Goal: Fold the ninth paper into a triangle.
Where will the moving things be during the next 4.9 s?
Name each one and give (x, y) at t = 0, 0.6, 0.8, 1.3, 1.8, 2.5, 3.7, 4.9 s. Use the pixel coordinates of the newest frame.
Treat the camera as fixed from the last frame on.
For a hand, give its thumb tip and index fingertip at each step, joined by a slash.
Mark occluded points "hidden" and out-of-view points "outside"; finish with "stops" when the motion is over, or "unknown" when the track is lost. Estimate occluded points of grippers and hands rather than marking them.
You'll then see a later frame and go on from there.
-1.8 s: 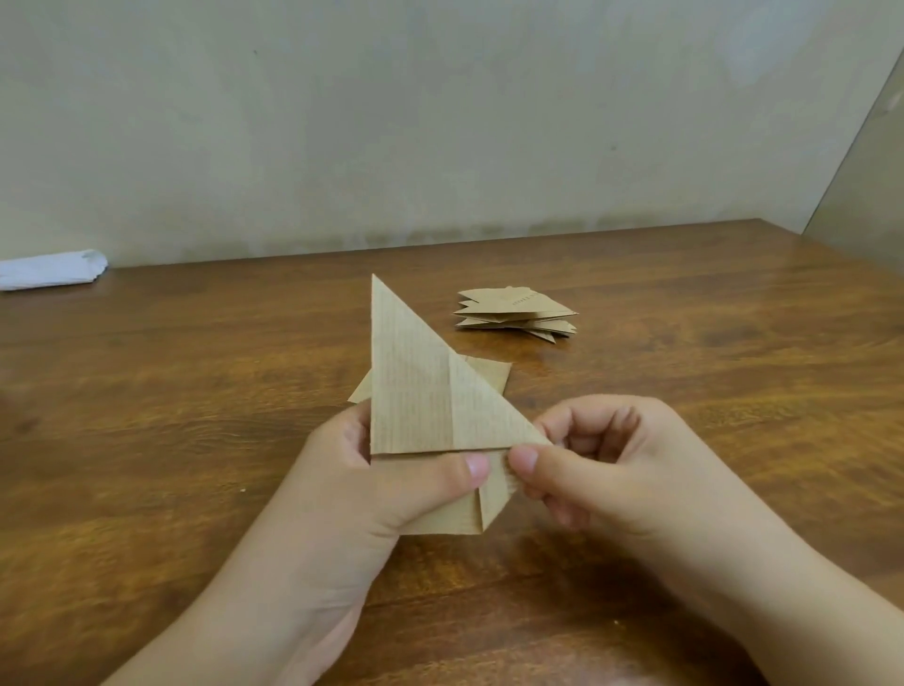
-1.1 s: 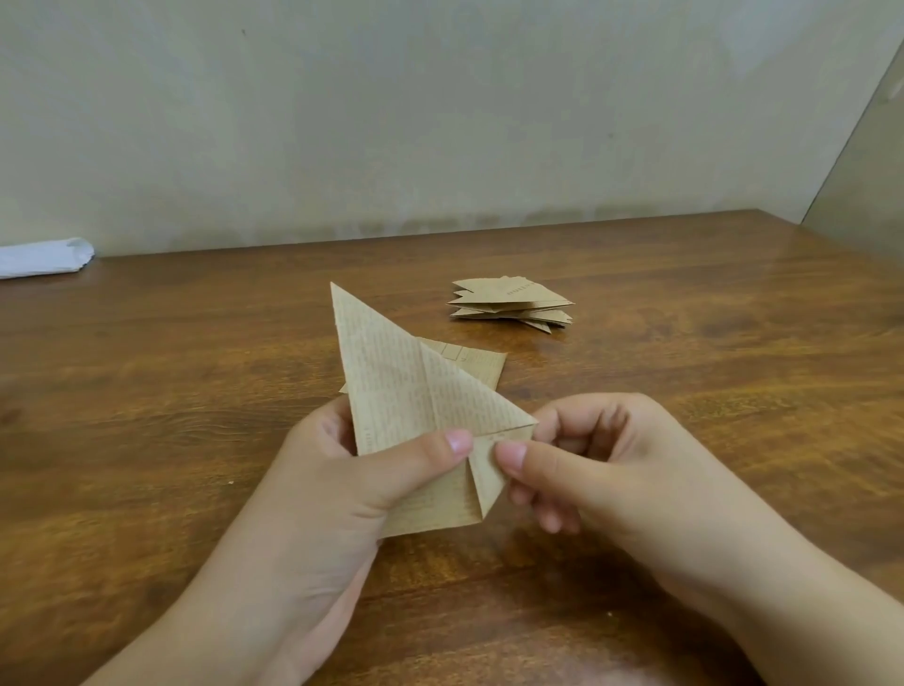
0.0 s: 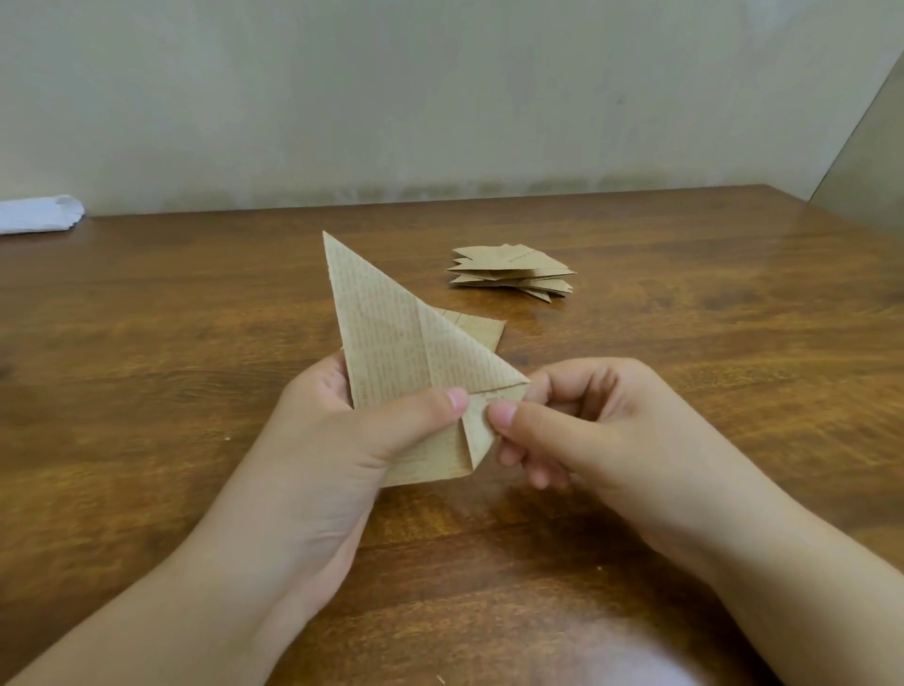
brown folded paper triangle: (412, 368) (412, 368) (414, 375) (421, 430) (412, 430) (417, 436) (411, 453) (432, 442)
left hand: (474, 408)/(459, 340) (463, 407)/(454, 345) (470, 423)/(449, 355) (436, 478)/(437, 363) (434, 455)/(391, 290) (446, 486)/(442, 490) (398, 513)/(423, 489) (416, 480)/(449, 438)
right hand: (478, 415)/(501, 457) (500, 403)/(506, 429) (501, 406)/(495, 435) (469, 510)/(474, 505) (444, 499)/(444, 496) (436, 505)/(441, 506) (442, 522)/(445, 514) (455, 489)/(465, 478)

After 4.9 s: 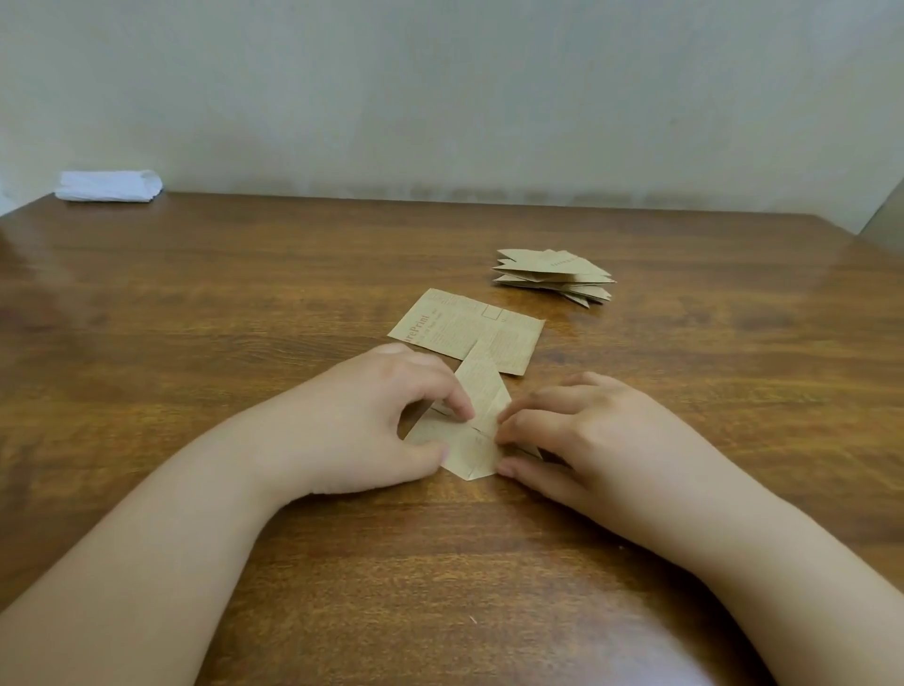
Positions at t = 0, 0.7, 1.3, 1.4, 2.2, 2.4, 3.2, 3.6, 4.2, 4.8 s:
brown folded paper triangle: (476, 417) (491, 402) (489, 425) (492, 424) (498, 424) (492, 401) (504, 435) (504, 443) (482, 444) (479, 447)
left hand: (459, 449)/(491, 416) (462, 413)/(477, 412) (495, 435)/(476, 405) (498, 434)/(481, 413) (479, 436)/(489, 372) (479, 431)/(453, 283) (512, 455)/(490, 452) (505, 452)/(493, 452) (442, 478)/(464, 451) (410, 489)/(446, 453)
right hand: (496, 459)/(501, 454) (493, 472)/(500, 442) (483, 436)/(516, 428) (482, 436)/(514, 431) (531, 436)/(548, 433) (532, 424)/(548, 415) (496, 463)/(513, 462) (530, 456)/(551, 469) (558, 456)/(571, 468) (568, 447)/(583, 458)

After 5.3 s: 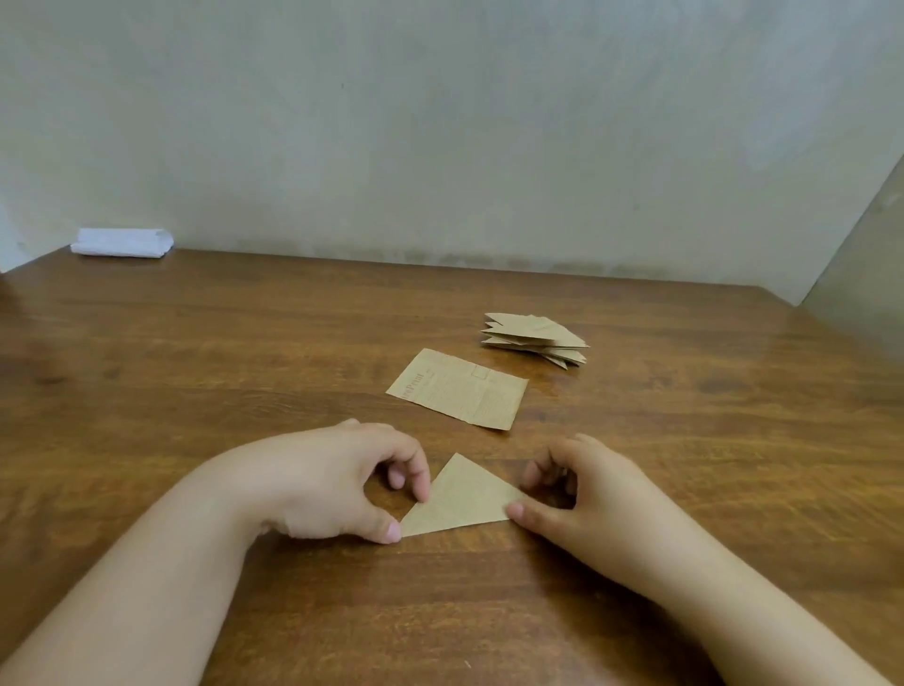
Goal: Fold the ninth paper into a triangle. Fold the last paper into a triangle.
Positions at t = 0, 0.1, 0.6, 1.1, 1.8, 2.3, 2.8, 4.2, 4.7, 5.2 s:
brown folded paper triangle: (462, 499) (467, 496) (477, 508) (544, 393) (534, 320) (550, 313) stops
brown printed paper sheet: (458, 388) (458, 388) (458, 388) (458, 388) (462, 367) (465, 372) (539, 309) (516, 304) (523, 311) (516, 333)
left hand: (412, 531)/(441, 497) (413, 515)/(442, 490) (417, 408)/(431, 400) (425, 412)/(441, 389) (519, 391)/(503, 374) (492, 379)/(513, 370) (502, 367)/(461, 231) (507, 335)/(482, 343) (522, 353)/(499, 338) (470, 373)/(523, 332)
right hand: (498, 503)/(515, 486) (499, 501)/(509, 475) (529, 508)/(522, 492) (562, 439)/(561, 432) (556, 332)/(540, 337) (518, 399)/(501, 380) (586, 340)/(576, 304) (584, 311)/(586, 336) (594, 319)/(588, 332) (570, 357)/(576, 338)

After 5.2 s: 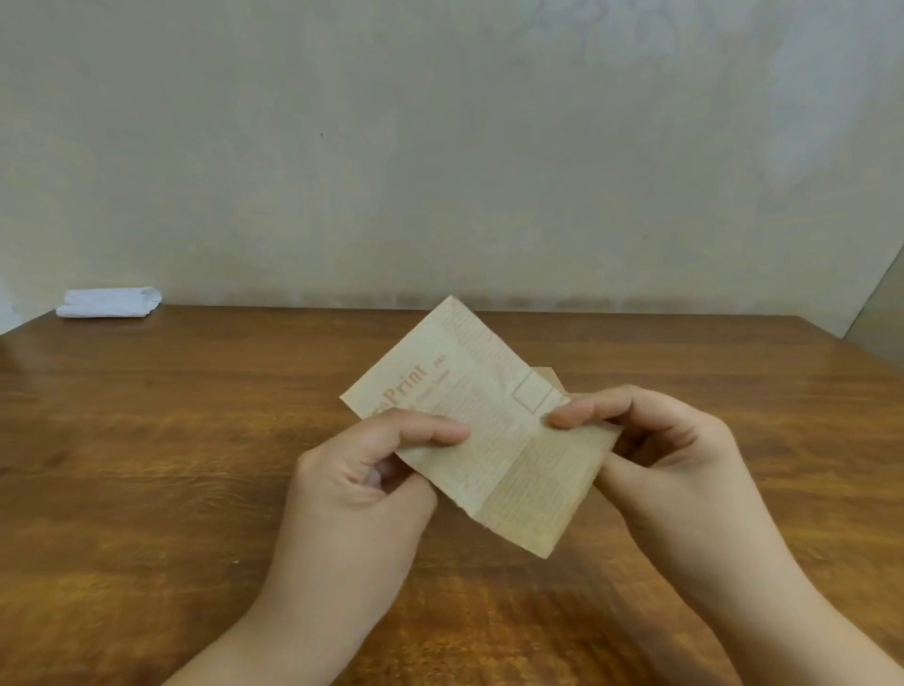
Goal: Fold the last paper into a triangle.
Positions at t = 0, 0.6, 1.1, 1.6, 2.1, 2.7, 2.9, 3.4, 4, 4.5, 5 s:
brown printed paper sheet: (483, 424) (482, 378) (477, 397) (452, 514) (458, 513) (466, 508) (469, 507) (466, 505) (459, 509) stops
left hand: (434, 469)/(480, 439) (521, 492)/(497, 436) (521, 465)/(458, 441) (486, 483)/(494, 429) (473, 465)/(485, 442) (476, 465)/(488, 439) (476, 470)/(489, 443) (476, 473)/(494, 438) (469, 460)/(473, 418) (461, 457)/(468, 438) (461, 463)/(468, 446)
right hand: (550, 457)/(552, 439) (572, 453)/(562, 446) (563, 431)/(563, 436) (523, 487)/(530, 486) (529, 477)/(535, 460) (537, 461)/(518, 462) (545, 447)/(532, 457) (561, 429)/(535, 446) (566, 419)/(541, 455) (541, 457)/(535, 486) (545, 447)/(539, 462)

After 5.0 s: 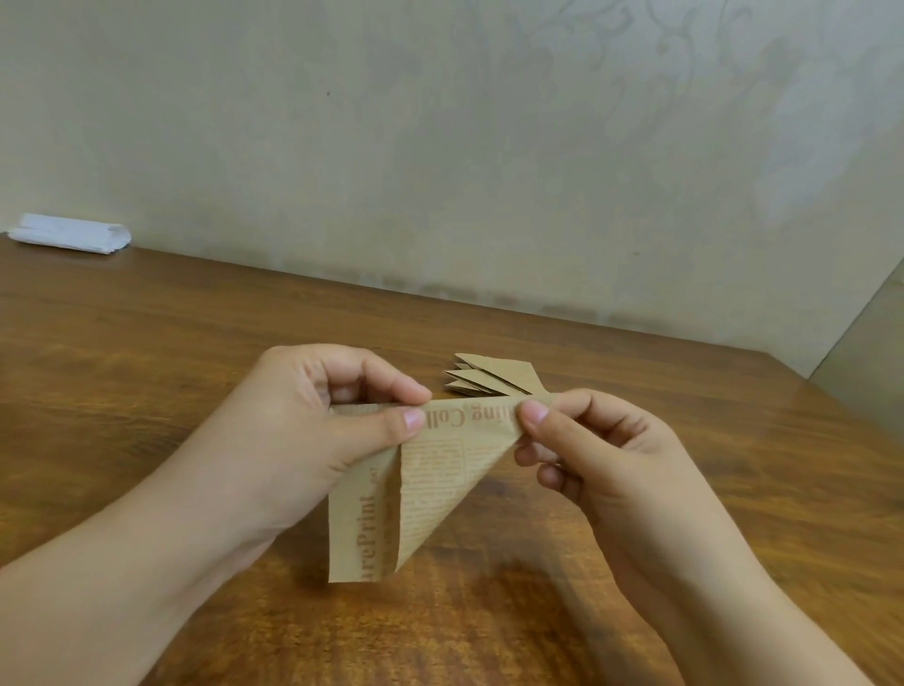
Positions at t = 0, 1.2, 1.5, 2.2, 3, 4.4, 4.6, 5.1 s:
brown printed paper sheet: (417, 468) (382, 572) (389, 552) (401, 548) (403, 551) (442, 529) stops
left hand: (431, 425)/(442, 406) (418, 509)/(446, 473) (408, 494)/(437, 462) (406, 511)/(399, 533) (416, 511)/(394, 534) (483, 526)/(456, 492) (472, 523)/(454, 476) (441, 519)/(456, 459)
right hand: (523, 414)/(513, 435) (420, 518)/(449, 553) (422, 513)/(457, 548) (431, 508)/(458, 543) (403, 567)/(411, 581) (460, 546)/(474, 559) (455, 546)/(471, 564) (462, 543)/(469, 559)

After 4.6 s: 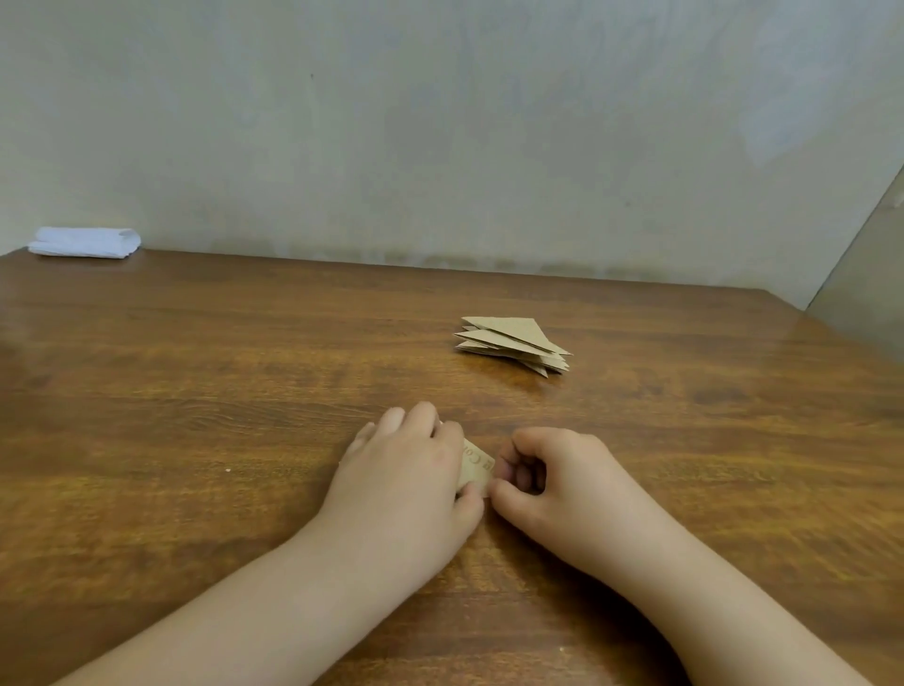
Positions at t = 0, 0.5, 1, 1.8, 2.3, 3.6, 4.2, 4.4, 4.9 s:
brown printed paper sheet: (470, 465) (467, 464) (441, 459) (428, 464) (441, 456) (456, 402) (441, 477) (436, 486) (431, 488)
left hand: (495, 454)/(474, 419) (467, 454)/(475, 403) (426, 458)/(424, 407) (359, 442)/(378, 404) (446, 446)/(434, 383) (460, 454)/(461, 400) (477, 457)/(464, 361) (463, 454)/(467, 420) (459, 449)/(465, 422)
right hand: (481, 476)/(497, 488) (488, 473)/(495, 484) (492, 472)/(497, 480) (489, 473)/(493, 483) (480, 462)/(510, 457) (520, 386)/(515, 428) (505, 429)/(507, 468) (495, 437)/(499, 470) (486, 432)/(503, 477)

